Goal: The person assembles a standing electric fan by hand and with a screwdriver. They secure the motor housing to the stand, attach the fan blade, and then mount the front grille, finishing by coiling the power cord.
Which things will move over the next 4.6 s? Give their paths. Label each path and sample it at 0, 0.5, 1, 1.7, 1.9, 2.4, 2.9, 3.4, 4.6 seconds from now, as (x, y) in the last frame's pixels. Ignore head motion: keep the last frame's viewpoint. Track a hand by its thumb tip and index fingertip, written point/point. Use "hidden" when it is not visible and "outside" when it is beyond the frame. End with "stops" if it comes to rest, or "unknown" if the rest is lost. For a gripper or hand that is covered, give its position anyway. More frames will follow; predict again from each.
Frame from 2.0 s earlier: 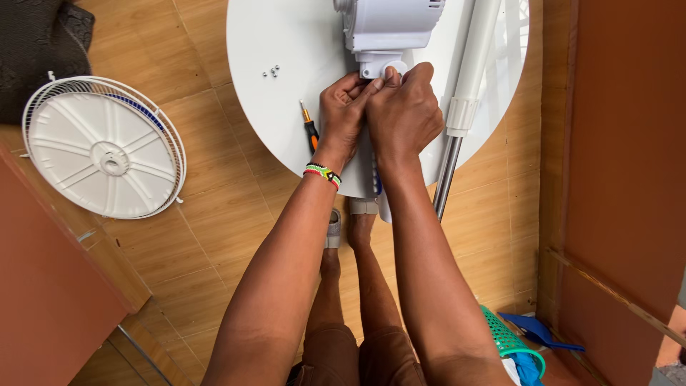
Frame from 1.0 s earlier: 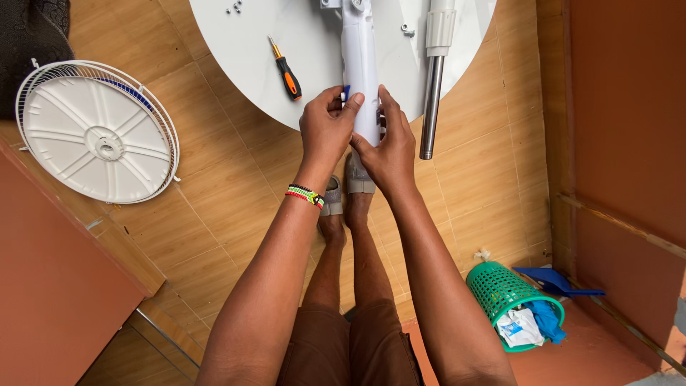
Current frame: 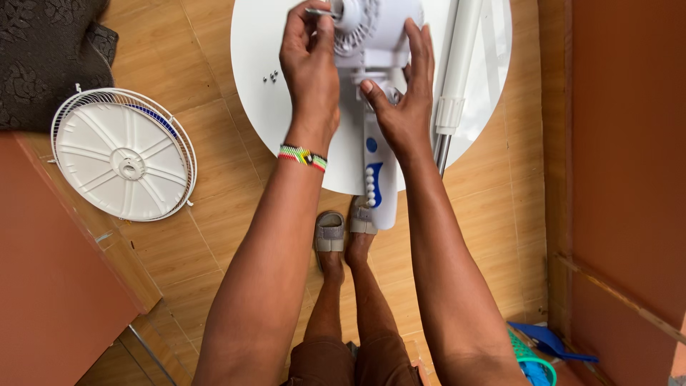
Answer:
white fan motor housing with control column: (376, 66) (378, 90) (368, 118) stops
orange and black screwdriver: (305, 140) (305, 140) (283, 140) (262, 140) (269, 138) (205, 172) hidden hidden hidden
small silver screw: (265, 79) (265, 79) (265, 79) (224, 77) (212, 76) (183, 74) hidden hidden hidden
left hand: (328, 16)/(330, 6) (383, 55)/(384, 49) (302, 120)/(311, 105) (235, 96)/(230, 82) (239, 92)/(240, 83) (147, 75)/(160, 78) unknown
right hand: (359, 84)/(413, 21) (379, 105)/(407, 62) (390, 139)/(405, 113) (275, 147)/(289, 131) (283, 145)/(296, 136) (282, 170)/(298, 159) unknown

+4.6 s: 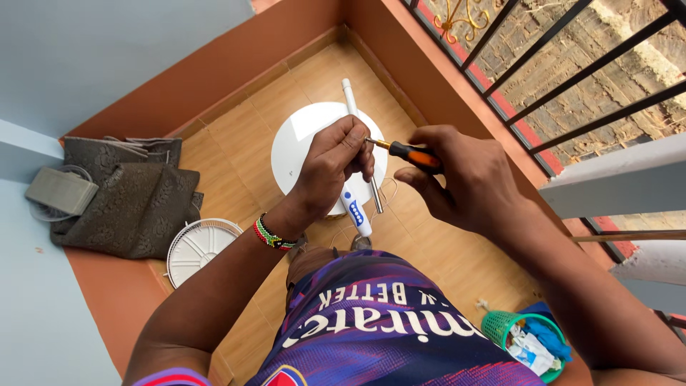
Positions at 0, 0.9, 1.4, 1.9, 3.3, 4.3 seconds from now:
white fan motor housing with control column: (339, 182) (339, 182) (339, 182) (339, 182) (362, 186) (362, 179)
orange and black screwdriver: (405, 152) (404, 161) (420, 167) (405, 155) (377, 161) (364, 156)
small silver screw: (367, 139) (375, 143) (386, 143) (383, 139) (368, 144) (354, 148)
left hand: (359, 126)/(366, 144) (370, 130)/(368, 149) (360, 130)/(369, 124) (353, 161)/(347, 144) (355, 158)/(360, 154) (353, 156)/(357, 151)
right hand: (401, 167)/(419, 142) (408, 169)/(414, 151) (422, 175)/(414, 177) (407, 154)/(414, 152) (377, 163)/(382, 161) (362, 158)/(365, 153)

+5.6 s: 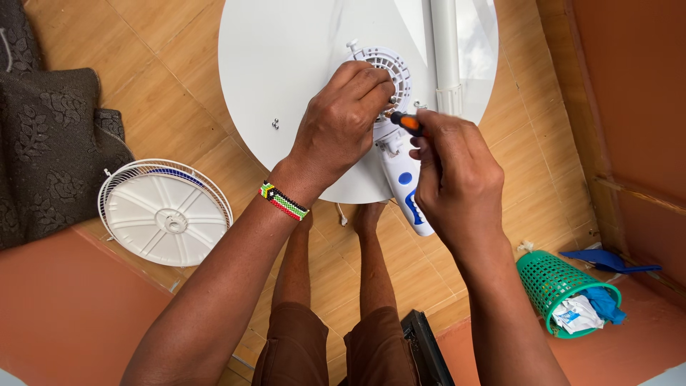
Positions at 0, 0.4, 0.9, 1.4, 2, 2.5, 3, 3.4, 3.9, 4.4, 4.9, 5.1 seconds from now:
white fan motor housing with control column: (386, 118) (384, 120) (381, 123) (380, 125) (379, 122) (381, 128) (379, 131) stops
orange and black screwdriver: (402, 120) (403, 119) (404, 124) (400, 126) (400, 135) (392, 124) (392, 126) (390, 164) (330, 169) (326, 170) (351, 216) (372, 231)
small silver screw: (273, 124) (273, 124) (273, 124) (273, 124) (273, 124) (273, 124) (273, 124) hidden hidden hidden (294, 178) (317, 193)
left hand: (377, 102)/(391, 90) (375, 101)/(387, 88) (373, 100)/(384, 86) (378, 103)/(383, 90) (372, 103)/(381, 89) (375, 107)/(382, 93) (375, 105)/(381, 96) (266, 123)/(270, 108) (281, 133)/(285, 131) (273, 137)/(279, 131) (286, 170)/(304, 169) (308, 180)/(328, 177)
right hand: (421, 136)/(422, 113) (411, 141)/(416, 110) (409, 144)/(415, 113) (399, 131)/(414, 123) (395, 112)/(411, 157) (407, 144)/(393, 119) (402, 135)/(398, 124) (394, 174)/(408, 160) (340, 178)/(349, 164) (337, 177)/(346, 162) (371, 230)/(380, 219) (387, 242)/(403, 238)

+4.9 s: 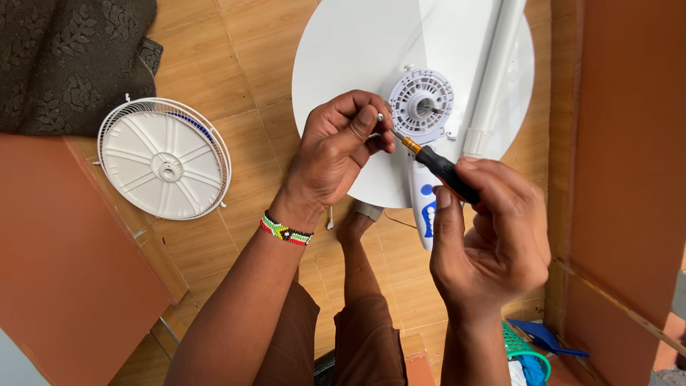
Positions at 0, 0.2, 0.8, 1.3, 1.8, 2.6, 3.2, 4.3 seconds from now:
white fan motor housing with control column: (421, 131) (421, 131) (421, 131) (421, 131) (421, 131) (449, 136) stops
orange and black screwdriver: (434, 163) (465, 173) (516, 179) (533, 178) (534, 172) (549, 115) (484, 113) (489, 108)
small silver screw: (381, 117) (413, 128) (466, 131) (482, 129) (483, 128) (509, 85) (439, 88) (474, 103)
left hand: (371, 110)/(384, 118) (406, 116)/(418, 124) (466, 115)/(469, 125) (484, 116)/(483, 129) (487, 117)/(487, 126) (452, 147)/(447, 55) (451, 149)/(450, 61) (449, 145)/(443, 63)
right hand: (445, 183)/(468, 169) (470, 191)/(503, 180) (519, 202)/(554, 199) (537, 199)/(573, 200) (543, 192)/(571, 192) (561, 127)/(580, 122) (510, 124)/(517, 115) (499, 120)/(497, 109)

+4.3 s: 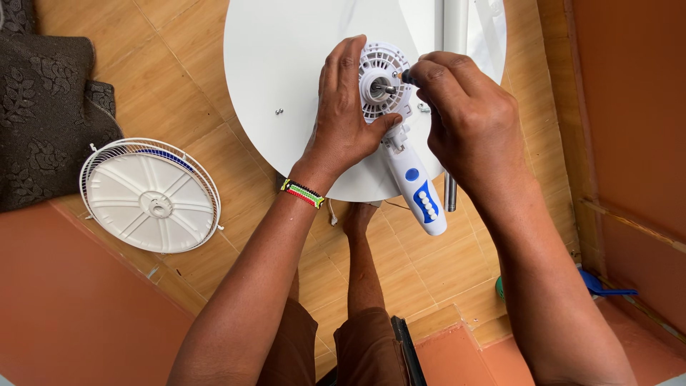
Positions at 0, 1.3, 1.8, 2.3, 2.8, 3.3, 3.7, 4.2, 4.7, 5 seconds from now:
orange and black screwdriver: (412, 76) (418, 71) (420, 78) (415, 78) (413, 83) (442, 105) (337, 143) (329, 128) (369, 133) (395, 133)
small silver screw: (278, 113) (278, 113) (278, 113) (278, 113) (278, 113) (278, 113) (278, 113) (277, 101) (331, 102) (349, 104)
left hand: (399, 120)/(362, 37) (398, 120)/(362, 40) (398, 122)/(363, 42) (397, 126)/(366, 46) (399, 127)/(367, 48) (368, 144)/(329, 64) (288, 121)/(280, 105) (271, 99)/(280, 101) (319, 95)/(337, 97) (346, 99)/(364, 97)
right hand: (426, 85)/(418, 76) (421, 83)/(425, 55) (416, 88)/(433, 72) (416, 92)/(425, 69) (425, 91)/(421, 74) (448, 116)/(458, 97) (350, 146)/(351, 136) (331, 143)/(342, 125) (389, 152)/(388, 144) (416, 150)/(418, 147)

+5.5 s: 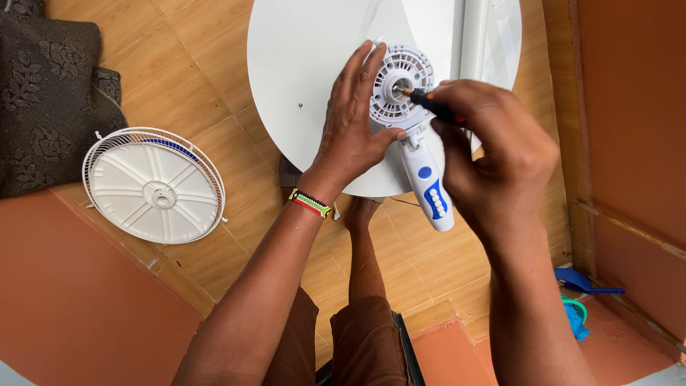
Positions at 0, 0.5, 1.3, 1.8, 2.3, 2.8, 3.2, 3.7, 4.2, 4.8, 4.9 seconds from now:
orange and black screwdriver: (429, 103) (393, 105) (391, 97) (388, 99) (399, 94) (401, 98) (394, 98) (400, 95) (409, 103) (421, 115) (425, 112)
small silver screw: (397, 88) (378, 100) hidden hidden hidden hidden hidden hidden hidden hidden hidden
left hand: (407, 137)/(383, 49) (412, 137)/(380, 46) (394, 107)/(391, 79) (384, 105)/(395, 82) (381, 104)/(397, 82) (404, 118)/(370, 43) (411, 131)/(376, 45) (418, 121)/(382, 46) (417, 126)/(384, 47) (416, 121)/(383, 45) (412, 134)/(379, 48)
right hand: (440, 115)/(441, 101) (409, 115)/(400, 102) (411, 111)/(416, 95) (377, 117)/(414, 128) (402, 110)/(417, 98) (400, 94)/(431, 97) (405, 106)/(405, 92) (397, 101)/(403, 79) (398, 108)/(422, 113) (413, 112)/(437, 109) (420, 117)/(438, 107)

